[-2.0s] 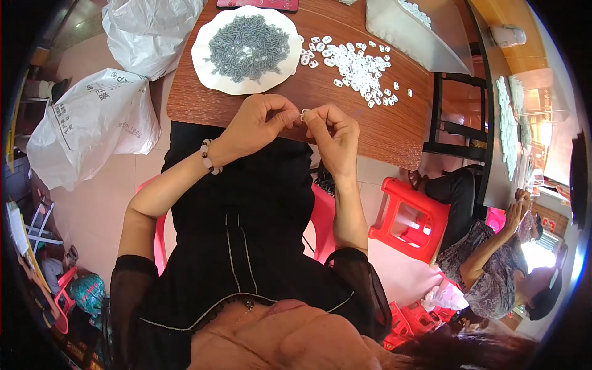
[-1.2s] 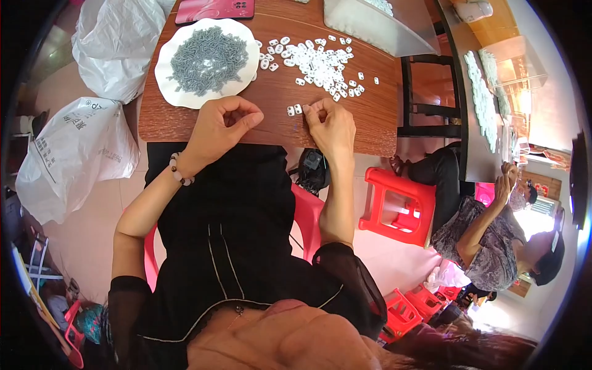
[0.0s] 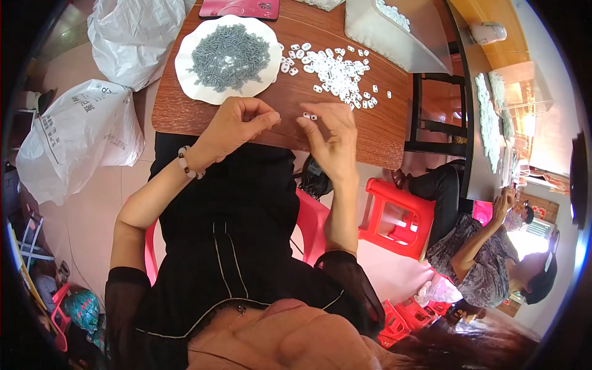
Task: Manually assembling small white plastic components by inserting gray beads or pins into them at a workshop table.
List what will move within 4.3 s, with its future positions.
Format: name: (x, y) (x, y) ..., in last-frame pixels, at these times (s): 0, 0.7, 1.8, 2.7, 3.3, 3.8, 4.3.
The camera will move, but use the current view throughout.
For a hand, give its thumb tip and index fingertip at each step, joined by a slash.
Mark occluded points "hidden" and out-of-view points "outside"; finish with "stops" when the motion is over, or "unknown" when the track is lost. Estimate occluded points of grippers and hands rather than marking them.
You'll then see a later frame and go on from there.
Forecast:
white plastic two-hole base piece: (310, 117) (311, 117) (291, 123) (287, 130) (289, 128) (293, 125) (288, 127)
right hand: (306, 120)/(307, 108) (311, 117)/(316, 113) (294, 125)/(292, 127) (290, 132)/(292, 135) (292, 128)/(290, 132) (297, 125)/(294, 131) (290, 129)/(288, 133)

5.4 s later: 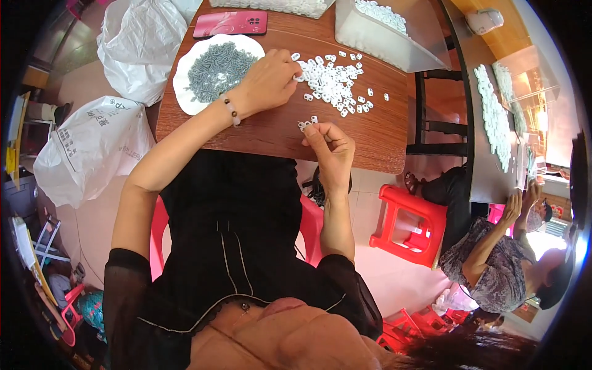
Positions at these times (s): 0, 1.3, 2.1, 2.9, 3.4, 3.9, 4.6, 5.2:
white plastic two-hole base piece: (306, 126) (314, 124) (309, 125) (302, 129) (302, 131) (297, 131) (304, 148) (307, 143)
white plastic oval cover piece: hidden (292, 115) (290, 115) (290, 121) (292, 123) (292, 127) (300, 146) (303, 141)
left hand: (294, 81)/(295, 74) (285, 112)/(295, 111) (285, 114)/(293, 116) (288, 121)/(295, 119) (290, 124)/(295, 122) (289, 129)/(294, 128) (299, 140)/(296, 154) (297, 137)/(300, 147)
right hand: (308, 129)/(305, 131) (319, 126)/(313, 128) (312, 127)/(308, 129) (305, 131)/(303, 134) (304, 132)/(303, 135) (296, 135)/(301, 136) (307, 157)/(293, 133) (307, 155)/(298, 130)

